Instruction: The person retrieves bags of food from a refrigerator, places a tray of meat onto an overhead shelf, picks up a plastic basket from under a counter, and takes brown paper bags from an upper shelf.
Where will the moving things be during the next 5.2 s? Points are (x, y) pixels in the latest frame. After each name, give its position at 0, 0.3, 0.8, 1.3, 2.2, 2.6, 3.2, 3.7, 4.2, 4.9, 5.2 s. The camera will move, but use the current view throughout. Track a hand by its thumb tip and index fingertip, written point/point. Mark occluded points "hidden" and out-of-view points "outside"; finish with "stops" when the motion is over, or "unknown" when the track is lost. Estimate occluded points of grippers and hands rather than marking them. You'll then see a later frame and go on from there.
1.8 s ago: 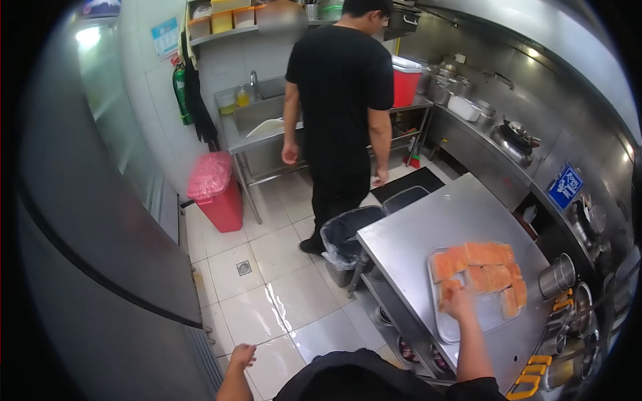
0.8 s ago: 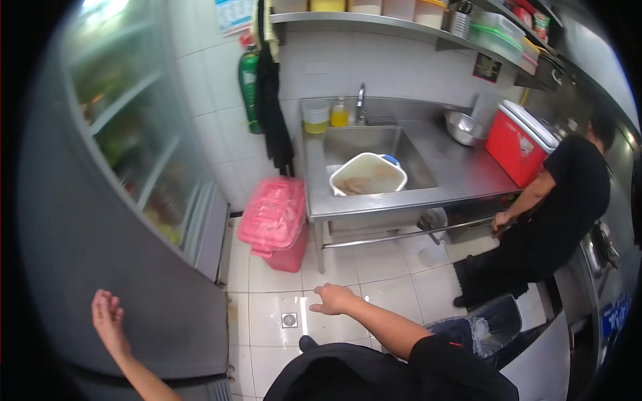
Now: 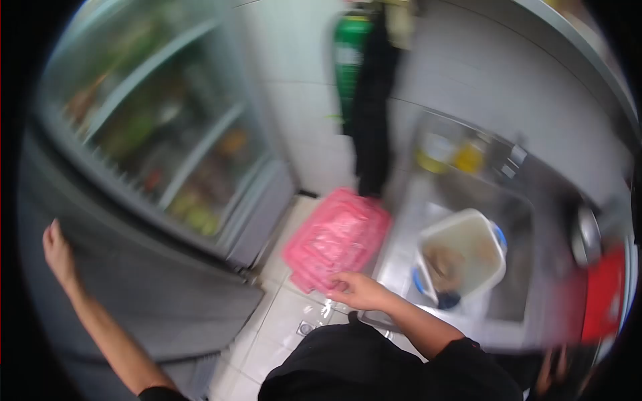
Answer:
solid grey refrigerator door: (130, 281) (120, 387) hidden hidden (113, 399) stops
clear bag of pale yellow food pieces: hidden (118, 275) (118, 275) (118, 275) (118, 275) (118, 275) (118, 275) (118, 275) (118, 275) (119, 282) (111, 288)
right hand: (329, 294)/(332, 277) (274, 296)/(274, 281) (226, 381)/(216, 366) (209, 381)/(201, 363) (128, 237)/(130, 234) (134, 230)/(133, 235) (129, 244)/(132, 240) (132, 245)/(134, 240) (129, 256)/(128, 247) (125, 264)/(128, 254) (116, 290)/(120, 278)

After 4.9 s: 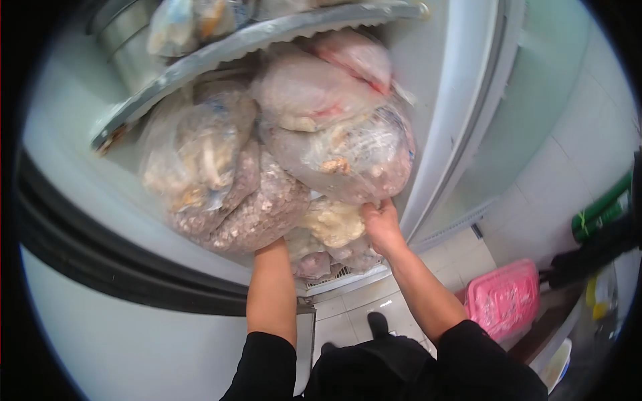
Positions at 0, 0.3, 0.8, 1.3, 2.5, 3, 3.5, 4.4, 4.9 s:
clear bag of pale yellow food pieces: (334, 221) (326, 227) (329, 229) (334, 244) hidden hidden hidden hidden hidden
clear bag of frozen meat blocks: (350, 240) (350, 240) (350, 240) (350, 240) (350, 240) (350, 240) (350, 240) (350, 240) (342, 227)
left hand: (253, 182)/(266, 169) (249, 169)/(263, 159) (243, 182)/(256, 173) (245, 202)/(257, 193) outside unknown
right hand: (365, 204)/(369, 191) (329, 233)/(346, 218) (343, 232)/(352, 220) (340, 281)/(339, 269) outside unknown

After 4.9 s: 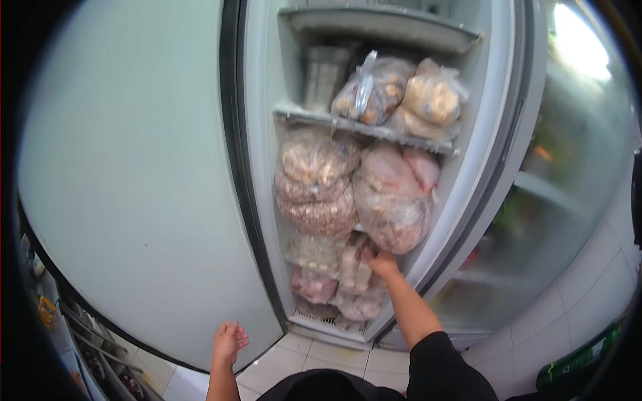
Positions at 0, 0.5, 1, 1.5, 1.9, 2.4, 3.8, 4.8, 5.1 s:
clear bag of frozen meat blocks: (359, 267) (361, 267) (367, 267) (363, 272) (357, 298) (303, 378) outside hidden hidden
left hand: (234, 324)/(237, 326) (234, 349)/(237, 351) (255, 356)/(257, 359) (325, 283)/(345, 290) (314, 310)/(337, 307) (261, 395)/(274, 384) outside (384, 40)/(379, 36) (431, 166)/(432, 154)
right hand: (365, 250)/(379, 246) (362, 237)/(370, 233) (374, 235)/(382, 225) (377, 253)/(382, 248) (351, 300)/(351, 301) (314, 362)/(313, 359) outside (382, 30)/(393, 24) (393, 185)/(405, 164)

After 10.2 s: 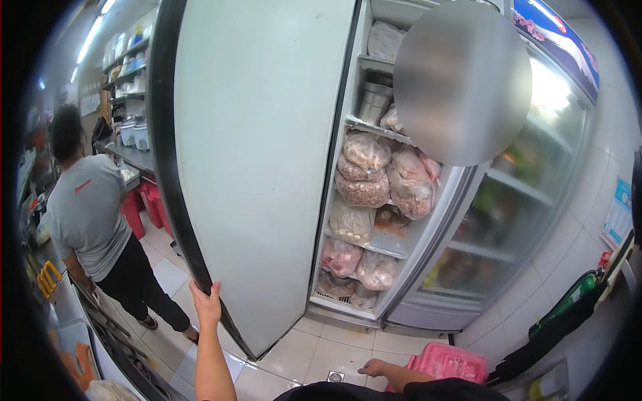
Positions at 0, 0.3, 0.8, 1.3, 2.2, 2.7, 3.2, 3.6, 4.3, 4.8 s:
solid grey refrigerator door: (251, 170) (251, 178) (271, 181) (220, 162) (215, 175) (215, 200) (215, 223) (211, 230) (262, 218) (223, 223)
knotted bag of orange and white food: (392, 120) (392, 120) (392, 120) (392, 120) (402, 113) (404, 182) (390, 234) (385, 235) hidden hidden
left hand: (217, 283)/(196, 276) (217, 283)/(197, 277) (221, 287)/(198, 284) (218, 293)/(197, 288) (229, 297)/(213, 299) (214, 300)/(201, 299) (213, 298)/(201, 298) (213, 303)/(207, 312) (224, 304)/(203, 293) unknown
right hand: (356, 373)/(363, 371) (353, 376)/(360, 374) (339, 362)/(334, 365) (374, 150)/(385, 136) (409, 91)/(411, 86) (410, 156)/(407, 145) (387, 232)/(385, 229) (380, 250)/(389, 231) (261, 359)/(247, 345) (246, 362)/(251, 350)

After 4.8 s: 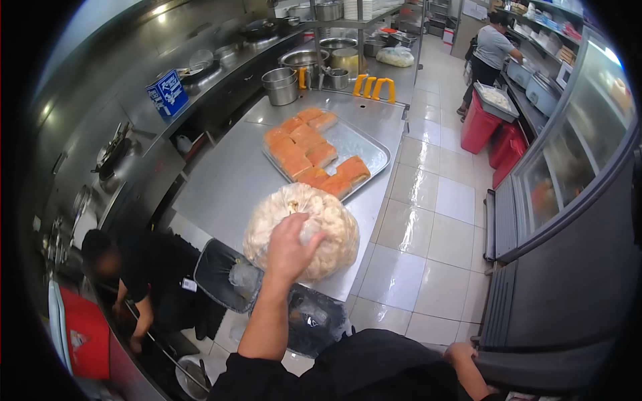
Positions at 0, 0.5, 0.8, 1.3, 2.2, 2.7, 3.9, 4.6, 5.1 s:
metal tray of pork slabs: (323, 155) (323, 155) (323, 155) (330, 149) (374, 134) (424, 88) (461, 15) outside outside
left hand: (323, 234)/(308, 217) (387, 230)/(376, 211) (341, 160)/(310, 161) (305, 162)/(293, 172) (349, 165)/(347, 162) (404, 120)/(400, 116) (452, 25)/(445, 20) outside outside
right hand: (441, 355)/(453, 353) (447, 310)/(455, 319) (428, 214)/(430, 210) (385, 153)/(386, 146) (427, 142)/(418, 140) (469, 95)/(460, 92) (482, 28)/(474, 24) outside outside

